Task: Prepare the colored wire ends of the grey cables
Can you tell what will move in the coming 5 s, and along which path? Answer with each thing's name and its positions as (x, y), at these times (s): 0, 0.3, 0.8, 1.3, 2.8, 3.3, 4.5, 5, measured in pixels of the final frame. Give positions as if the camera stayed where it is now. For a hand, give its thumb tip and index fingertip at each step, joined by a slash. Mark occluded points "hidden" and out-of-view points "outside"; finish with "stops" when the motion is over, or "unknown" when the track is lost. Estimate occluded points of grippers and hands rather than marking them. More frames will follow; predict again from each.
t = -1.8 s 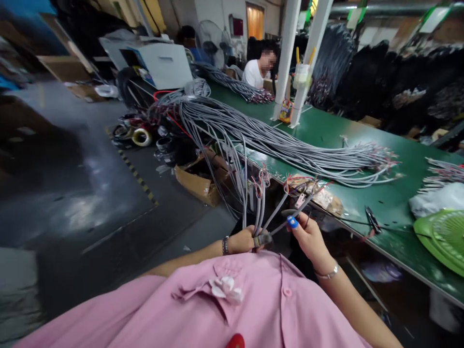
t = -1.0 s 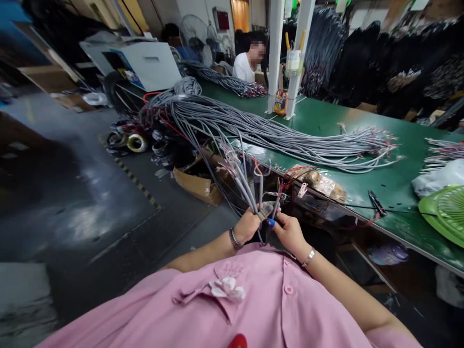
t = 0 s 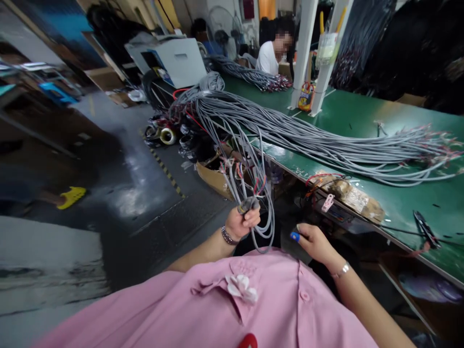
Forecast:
bunch of grey cables: (245, 193) (247, 198) (260, 204) (262, 206) (252, 201) (266, 209) (294, 186) (298, 189)
left hand: (254, 208)/(255, 212) (259, 209)/(264, 213) (272, 217)/(276, 226) (271, 222)/(271, 231) (261, 214)/(257, 222) (274, 226)/(276, 233) (318, 210)/(315, 208) (319, 211)/(317, 208)
right hand: (291, 237)/(299, 247) (300, 244)/(294, 247) (293, 224)/(293, 207) (283, 220)/(281, 220) (299, 237)/(304, 247) (290, 232)/(286, 224) (339, 206)/(328, 215) (337, 200)/(328, 209)

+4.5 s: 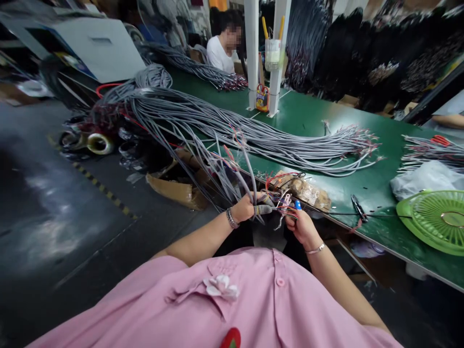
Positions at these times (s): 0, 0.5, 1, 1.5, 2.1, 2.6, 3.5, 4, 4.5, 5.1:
bunch of grey cables: (250, 191) (257, 193) (261, 196) (261, 196) (238, 204) (252, 194) (261, 195) (247, 210) (232, 206) (243, 211)
left hand: (271, 213)/(271, 210) (276, 211)/(275, 209) (279, 214)/(277, 213) (278, 216)/(276, 216) (258, 230)/(260, 229) (273, 216)/(274, 212) (280, 214)/(278, 214) (267, 233)/(264, 234) (245, 218)/(249, 222) (263, 228)/(263, 230)
right hand: (293, 203)/(286, 213) (291, 198)/(286, 207) (294, 194)/(288, 204) (297, 195)/(288, 207) (294, 205)/(286, 214) (290, 200)/(287, 209) (290, 199)/(289, 205) (298, 203)/(288, 210) (282, 222)/(281, 228) (290, 229)/(281, 222)

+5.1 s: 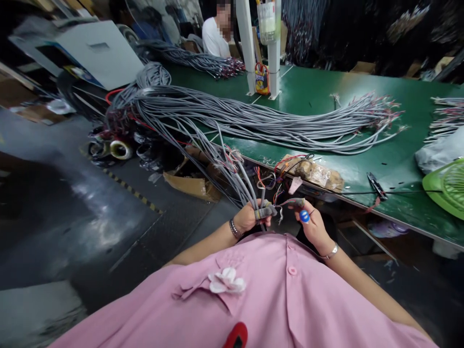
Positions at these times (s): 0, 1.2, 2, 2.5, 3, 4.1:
bunch of grey cables: (251, 196) (249, 198) (249, 198) (268, 203) (249, 214) (262, 199)
left hand: (271, 211)/(272, 214) (271, 208)/(269, 209) (273, 215)/(273, 214) (277, 229)/(276, 239) (266, 203)/(263, 205) (283, 199)/(281, 197)
right hand: (299, 211)/(290, 204) (275, 210)/(278, 213) (280, 211)/(279, 215) (293, 231)/(287, 235) (314, 201)/(305, 204) (301, 176)/(299, 189)

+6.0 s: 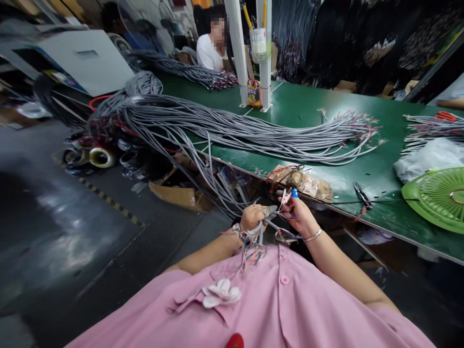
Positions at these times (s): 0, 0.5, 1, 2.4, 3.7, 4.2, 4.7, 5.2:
bunch of grey cables: (254, 227) (254, 229) (242, 223) (236, 216) (251, 201) (247, 219) (245, 226) (243, 224)
left hand: (273, 218)/(275, 211) (271, 223)/(273, 217) (262, 226)/(266, 223) (256, 231)/(260, 234) (271, 208)/(275, 205) (265, 227)/(270, 226) (265, 236)/(269, 235) (262, 236)/(266, 236)
right hand: (291, 191)/(284, 200) (293, 189)/(285, 197) (296, 199)/(290, 207) (267, 223)/(269, 227) (293, 189)/(286, 202) (278, 230)/(276, 223) (273, 231)/(276, 224) (280, 214)/(283, 212)

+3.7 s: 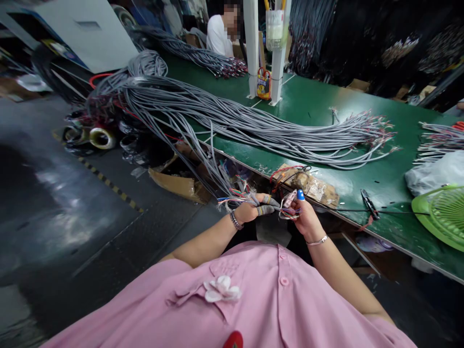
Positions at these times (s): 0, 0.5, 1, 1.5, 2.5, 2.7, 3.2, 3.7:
bunch of grey cables: (254, 201) (248, 220) (246, 227) (244, 225) (254, 198) (255, 198) (262, 200) (254, 210)
left hand: (274, 211)/(278, 207) (267, 231)/(271, 230) (265, 239)/(269, 238) (263, 240)/(266, 239) (274, 208)/(277, 205) (277, 207)/(279, 205) (280, 213)/(282, 211) (275, 222)/(278, 221)
right hand: (299, 193)/(290, 205) (281, 235)/(278, 227) (276, 237)/(278, 229) (284, 219)/(287, 216) (296, 193)/(295, 203) (296, 194)/(293, 201) (295, 194)/(292, 198) (305, 198)/(295, 205)

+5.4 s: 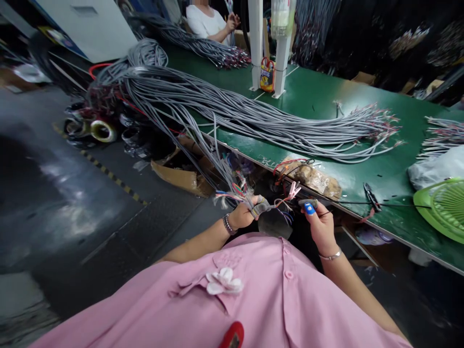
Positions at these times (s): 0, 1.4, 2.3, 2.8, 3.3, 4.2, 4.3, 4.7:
bunch of grey cables: (248, 201) (242, 198) (257, 193) (267, 186) (269, 189) (256, 209) (255, 205) (261, 193)
left hand: (265, 206)/(267, 211) (259, 211)/(258, 214) (273, 208)/(270, 210) (282, 198)/(277, 202) (283, 203)/(276, 206) (271, 222)/(268, 226) (270, 219)/(267, 222) (277, 206)/(272, 208)

